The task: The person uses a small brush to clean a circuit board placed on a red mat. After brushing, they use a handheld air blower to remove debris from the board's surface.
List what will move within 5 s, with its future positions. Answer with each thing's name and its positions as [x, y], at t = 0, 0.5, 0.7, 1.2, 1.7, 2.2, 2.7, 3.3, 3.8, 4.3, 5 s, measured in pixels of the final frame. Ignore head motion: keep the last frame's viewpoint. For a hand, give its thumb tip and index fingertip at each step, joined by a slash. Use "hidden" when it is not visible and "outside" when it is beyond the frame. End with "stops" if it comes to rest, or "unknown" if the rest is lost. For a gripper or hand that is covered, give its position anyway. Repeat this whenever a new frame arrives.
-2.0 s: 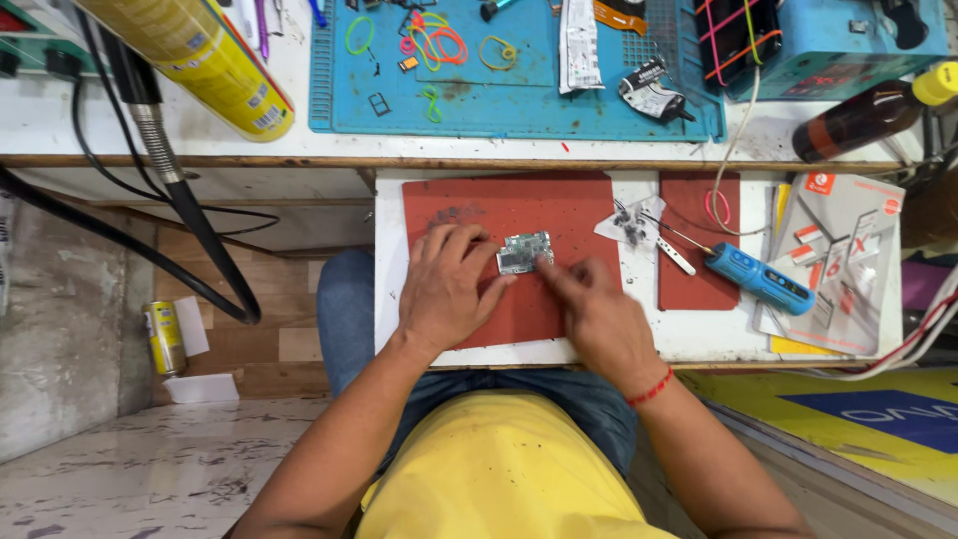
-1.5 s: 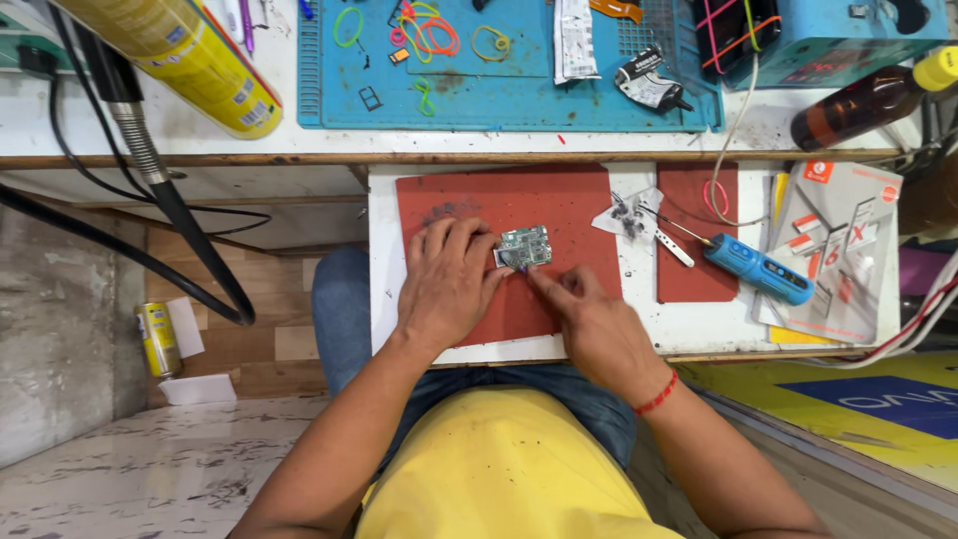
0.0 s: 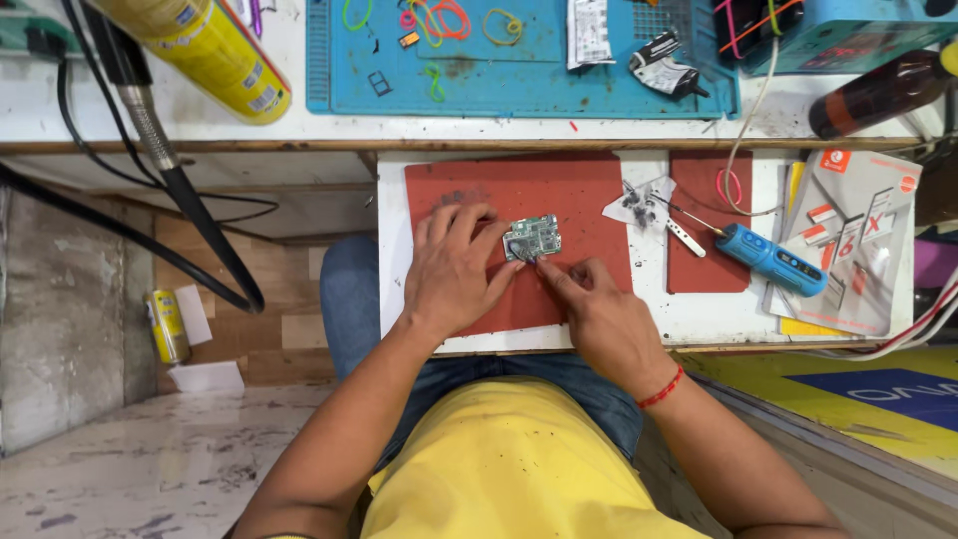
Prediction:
purple toothbrush: [549, 269] [554, 265] [540, 259] [547, 260] [541, 268] [545, 265] [546, 267] [559, 237] [579, 255] [570, 243] [555, 254]
right hand: [576, 298]/[545, 260] [573, 293]/[545, 253] [561, 282]/[532, 244] [569, 285]/[536, 244] [562, 288]/[535, 251] [565, 290]/[539, 252] [571, 293]/[538, 252] [580, 270]/[556, 232] [589, 278]/[557, 233] [581, 270]/[561, 235] [574, 280]/[546, 244]

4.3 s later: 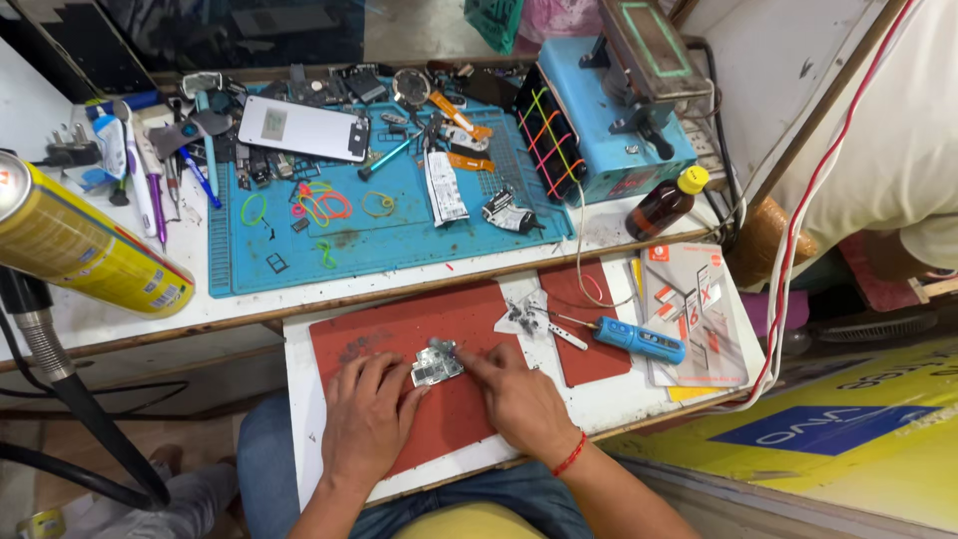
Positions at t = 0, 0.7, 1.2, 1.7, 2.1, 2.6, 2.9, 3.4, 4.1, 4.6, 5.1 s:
purple toothbrush: [467, 359] [457, 372] [458, 380] [461, 377] [469, 366] [468, 355] [460, 373] [455, 378] [450, 376] [470, 373] [469, 368]
right hand: [482, 382]/[458, 354] [479, 392]/[447, 364] [481, 400]/[447, 370] [486, 399]/[452, 366] [488, 393]/[463, 361] [490, 385]/[463, 352] [483, 390]/[447, 359] [482, 393]/[444, 364] [480, 391]/[444, 362] [496, 395]/[456, 362] [491, 390]/[456, 359]

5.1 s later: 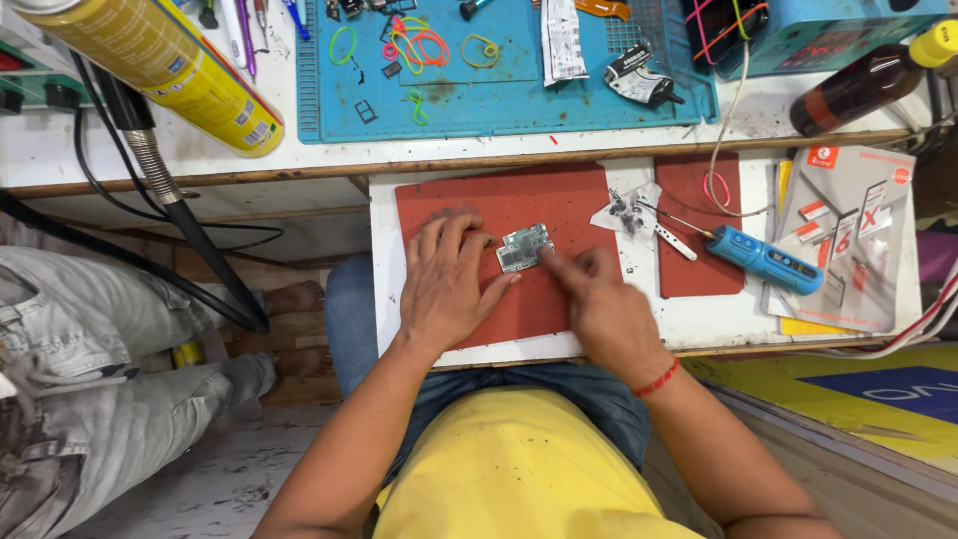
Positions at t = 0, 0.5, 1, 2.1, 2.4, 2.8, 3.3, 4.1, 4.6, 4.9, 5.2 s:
purple toothbrush: [557, 262] [551, 259] [555, 250] [537, 280] [536, 248] [537, 270] [551, 254] [549, 264] [550, 268] [546, 270] [551, 256]
right hand: [577, 289]/[545, 250] [569, 289]/[540, 248] [571, 283]/[547, 245] [566, 303]/[524, 263] [567, 287]/[530, 249] [565, 293]/[524, 258] [567, 284]/[538, 248] [563, 285]/[532, 250] [569, 291]/[534, 255] [563, 286]/[538, 250] [569, 284]/[540, 248]

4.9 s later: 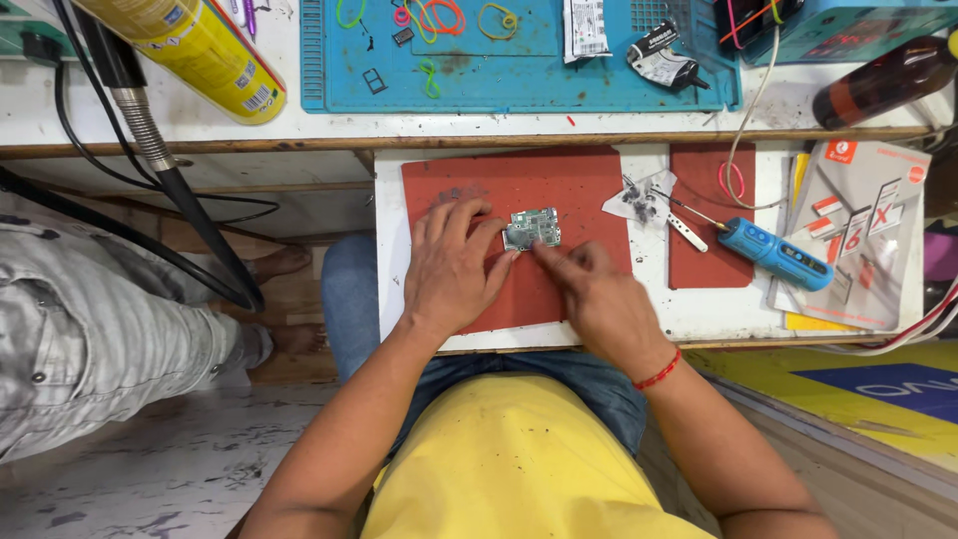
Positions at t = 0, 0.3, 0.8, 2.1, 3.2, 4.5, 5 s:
small green circuit board: [531, 229] [527, 228] [528, 231] [527, 230] [518, 257] [503, 254] [507, 253]
purple toothbrush: [552, 258] [559, 244] [553, 247] [550, 252] [595, 253] stops
tall yellow spray can: [190, 39] [190, 39] [190, 39] [190, 39] [190, 39] outside hidden
right hand: [569, 275]/[545, 238] [575, 274]/[547, 235] [568, 277]/[543, 238] [571, 280]/[542, 240] [546, 274]/[541, 244] [513, 273]/[516, 241] [516, 274]/[519, 237]

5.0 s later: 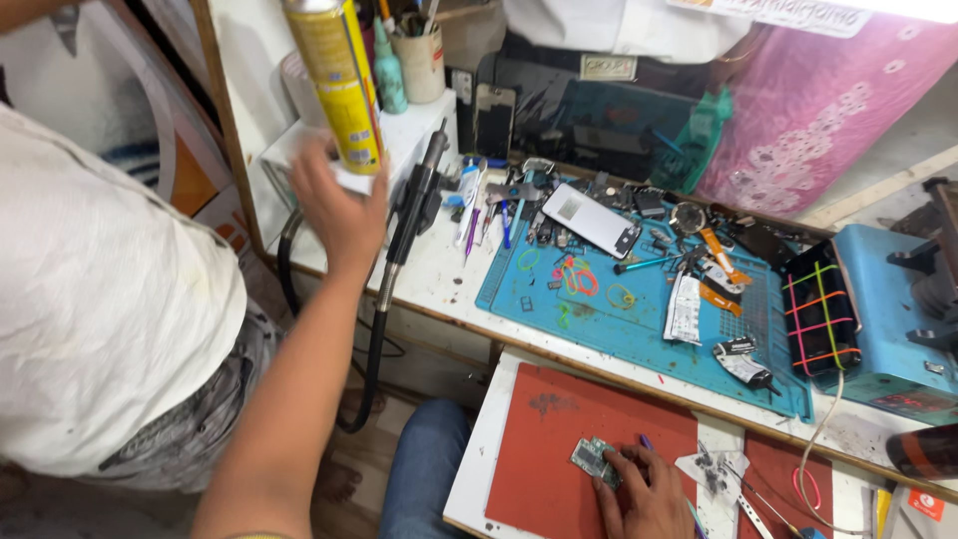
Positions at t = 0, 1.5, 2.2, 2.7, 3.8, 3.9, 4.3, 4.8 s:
small green circuit board: [596, 460] [603, 398] [611, 460] [595, 450] [606, 459] stops
black hot air blower with hose: [416, 202] [507, 458] [509, 428] [515, 430] [522, 430] [526, 434] [525, 431] [531, 439]
left hand: [391, 162]/[328, 132] [550, 469]/[557, 434] [536, 428]/[544, 423] [543, 435]/[551, 429] [553, 434]/[556, 425] [557, 440]/[560, 431] [555, 437]/[558, 428] [565, 453]/[565, 441]
right hand: [599, 482]/[609, 450] [533, 477]/[556, 439] [612, 492]/[642, 450] [604, 486]/[607, 434] [623, 488]/[625, 445] [626, 484]/[626, 444] stops

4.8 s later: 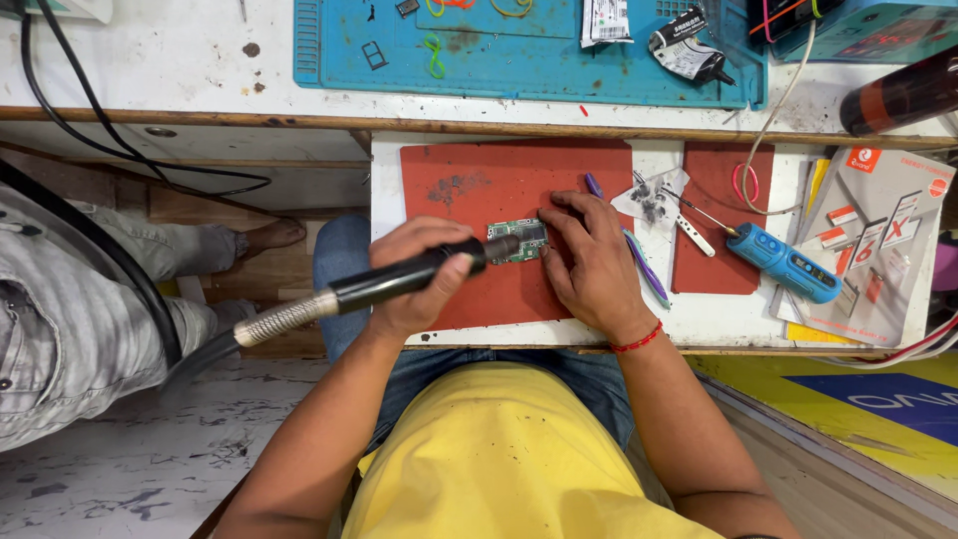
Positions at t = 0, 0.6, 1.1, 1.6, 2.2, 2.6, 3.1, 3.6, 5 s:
left hand: [468, 261]/[466, 240] [453, 243]/[454, 226] [462, 244]/[459, 225] [477, 264]/[470, 236] [473, 256]/[464, 230] [481, 270]/[472, 241] [472, 256]/[465, 231] [471, 251]/[461, 227] [475, 259]/[469, 235]

